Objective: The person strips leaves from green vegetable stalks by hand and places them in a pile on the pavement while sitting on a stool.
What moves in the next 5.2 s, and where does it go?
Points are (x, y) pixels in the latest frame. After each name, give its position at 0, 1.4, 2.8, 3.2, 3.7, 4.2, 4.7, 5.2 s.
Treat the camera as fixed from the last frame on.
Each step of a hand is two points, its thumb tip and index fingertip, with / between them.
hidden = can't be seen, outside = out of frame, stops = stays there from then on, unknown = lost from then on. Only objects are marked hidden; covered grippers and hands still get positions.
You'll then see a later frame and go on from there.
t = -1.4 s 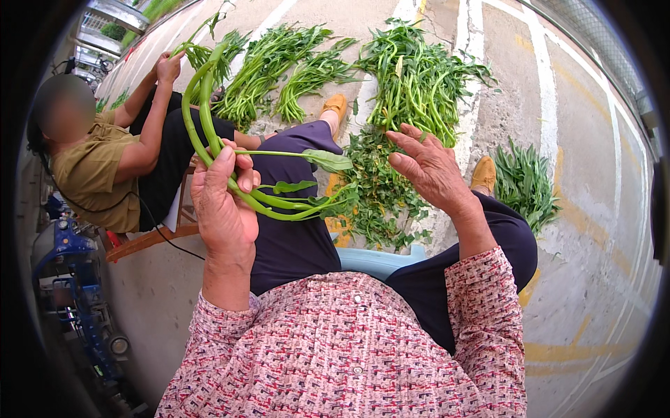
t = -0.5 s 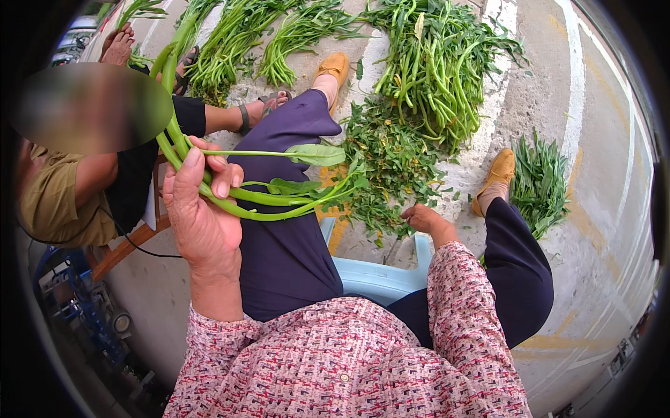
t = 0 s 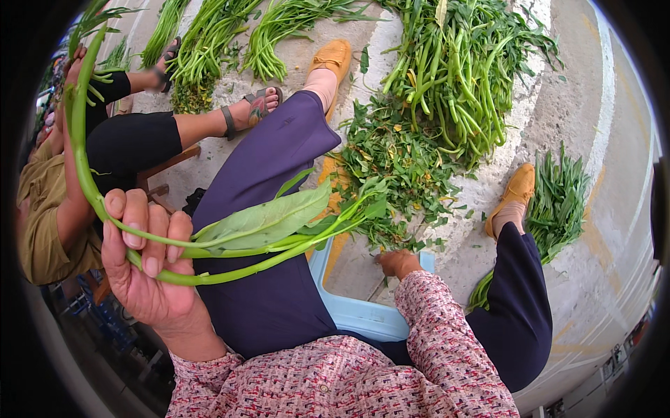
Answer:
bunch of green water spinach stalks: (131, 246) (96, 296) (88, 364) (143, 413) (215, 395) (284, 362) (286, 354) (271, 344)
single leaf with thin stem: hidden hidden (335, 333) outside (317, 362) (356, 378) (359, 362) (366, 364)
left hand: (105, 225)/(110, 211) (54, 277)/(49, 264) (97, 360)/(74, 324) outside (260, 411)/(265, 398) (339, 364)/(353, 329) (332, 352)/(343, 335) (324, 351)/(335, 342)
right hand: (389, 264)/(380, 258) (379, 238)/(373, 230) (312, 327)/(305, 301) outside (323, 362)/(349, 361) (348, 372)/(309, 343) (360, 343)/(307, 329) (330, 338)/(318, 323)

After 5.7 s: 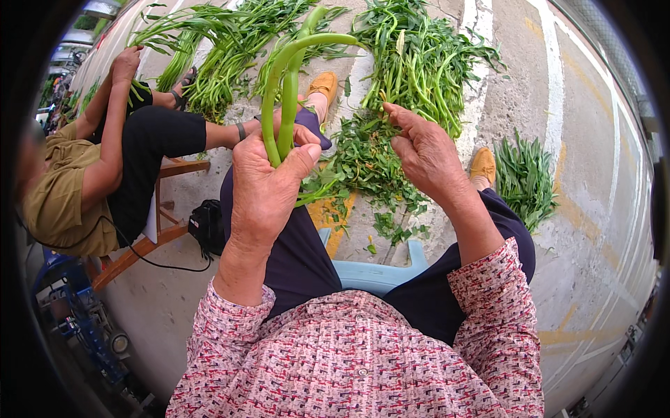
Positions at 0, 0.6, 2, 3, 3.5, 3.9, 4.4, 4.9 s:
bunch of green water spinach stalks: (280, 155) (207, 164) (194, 203) (233, 242) (217, 236) (213, 216) (219, 216) (198, 251)
single leaf with thin stem: (324, 179) (262, 136) hidden hidden hidden hidden hidden hidden
left hand: (315, 146)/(314, 117) (238, 133)/(243, 113) (195, 169)/(226, 144) (192, 203)/(270, 175) (172, 199)/(239, 175) (240, 223)/(245, 174) (239, 217)/(252, 211) (212, 231)/(230, 223)
right hand: (401, 137)/(389, 116) (403, 133)/(396, 124) (423, 154)/(421, 151) (396, 214)/(357, 217) (385, 232)/(373, 233) (398, 214)/(383, 215) (403, 202)/(381, 204) (415, 178)/(394, 190)

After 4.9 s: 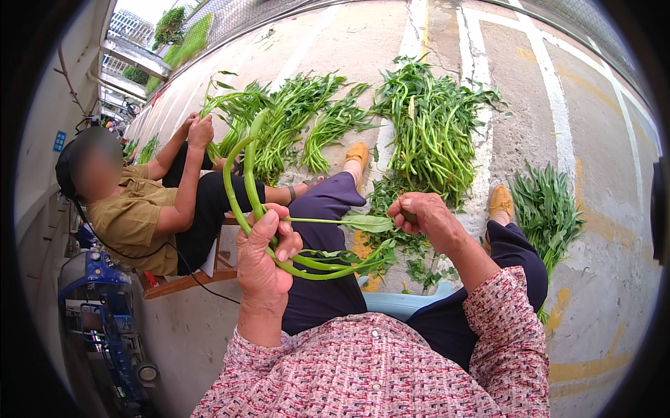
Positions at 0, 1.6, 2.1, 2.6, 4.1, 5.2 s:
bunch of green water spinach stalks: (260, 225) (271, 225) (274, 229) (265, 229) (276, 226) (282, 229)
left hand: (269, 214)/(280, 213) (287, 218)/(294, 218) (295, 222)/(299, 223) (279, 223)/(287, 222) (298, 222)/(302, 221) (303, 225)/(307, 225)
right hand: (406, 203)/(394, 215) (391, 224)/(385, 230) (393, 229)/(381, 229) (392, 216)/(383, 225) (387, 231)/(380, 237) (381, 235)/(377, 241)

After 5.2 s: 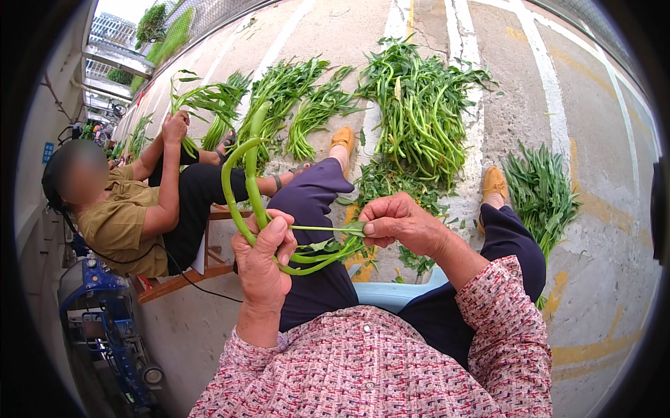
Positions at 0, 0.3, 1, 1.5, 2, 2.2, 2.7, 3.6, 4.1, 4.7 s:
bunch of green water spinach stalks: (259, 227) (264, 232) (265, 229) (260, 234) (275, 234) (288, 240) (269, 233) (299, 240) (279, 239) (290, 237)
left hand: (279, 221)/(284, 220) (283, 224)/(290, 224) (285, 222)/(292, 222) (281, 225)/(288, 226) (298, 226)/(304, 226) (309, 231)/(315, 230) (291, 227)/(298, 225) (323, 236)/(330, 231) (301, 233)/(308, 231) (312, 230)/(318, 226)
right hand: (366, 226)/(362, 232) (369, 224)/(359, 228) (361, 228)/(355, 236) (373, 216)/(363, 220) (361, 236)/(353, 244) (367, 224)/(355, 228) (368, 217)/(357, 224) (371, 223)/(367, 229) (389, 199)/(385, 202) (361, 238)/(360, 246)

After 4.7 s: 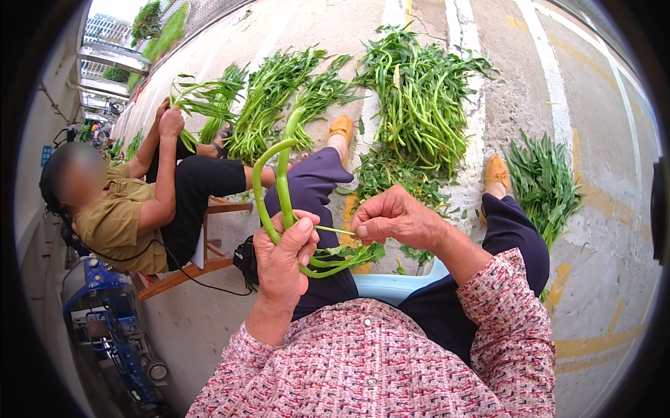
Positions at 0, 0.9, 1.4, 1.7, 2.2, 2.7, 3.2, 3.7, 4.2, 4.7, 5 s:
bunch of green water spinach stalks: (285, 230) (275, 223) (298, 220) (303, 219) (302, 224) (296, 225) (299, 226) (304, 228) (311, 228) (309, 225) (314, 229)
left hand: (307, 222)/(314, 218) (289, 214)/(301, 208) (312, 215)/(321, 210) (317, 218)/(326, 212) (319, 222)/(325, 216) (311, 219)/(317, 216) (316, 220)/(322, 217) (319, 220)/(325, 218) (323, 225)/(332, 219) (316, 223)/(330, 217) (321, 225)/(335, 219)
right hand: (359, 230)/(358, 238) (372, 201)/(368, 209) (350, 237)/(347, 244) (352, 245)/(354, 248) (357, 232)/(356, 236) (352, 226)/(349, 235) (361, 214)/(357, 221) (356, 221)/(350, 233) (353, 228)/(356, 239) stops

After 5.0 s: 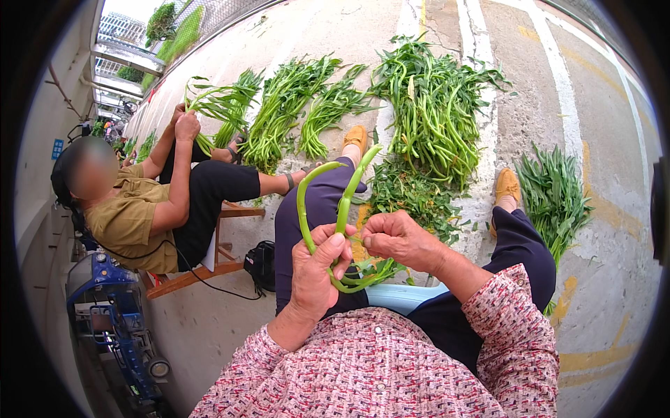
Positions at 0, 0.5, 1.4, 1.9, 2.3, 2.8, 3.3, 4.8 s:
bunch of green water spinach stalks: (330, 238) (334, 238) (342, 241) (340, 238) (347, 238) (346, 238) (355, 244) (386, 232)
left hand: (337, 235)/(350, 230) (341, 235)/(354, 229) (347, 238)/(361, 229) (344, 235)/(358, 223) (357, 239)/(366, 224) (356, 238)/(364, 221) (367, 249)/(369, 228) (387, 240)/(387, 220)
right hand: (366, 241)/(367, 247) (366, 240)/(368, 249) (365, 241)/(368, 251) (365, 231)/(358, 236) (365, 233)/(364, 242) (365, 233)/(359, 239) (373, 242)/(353, 246) (399, 208)/(405, 217)

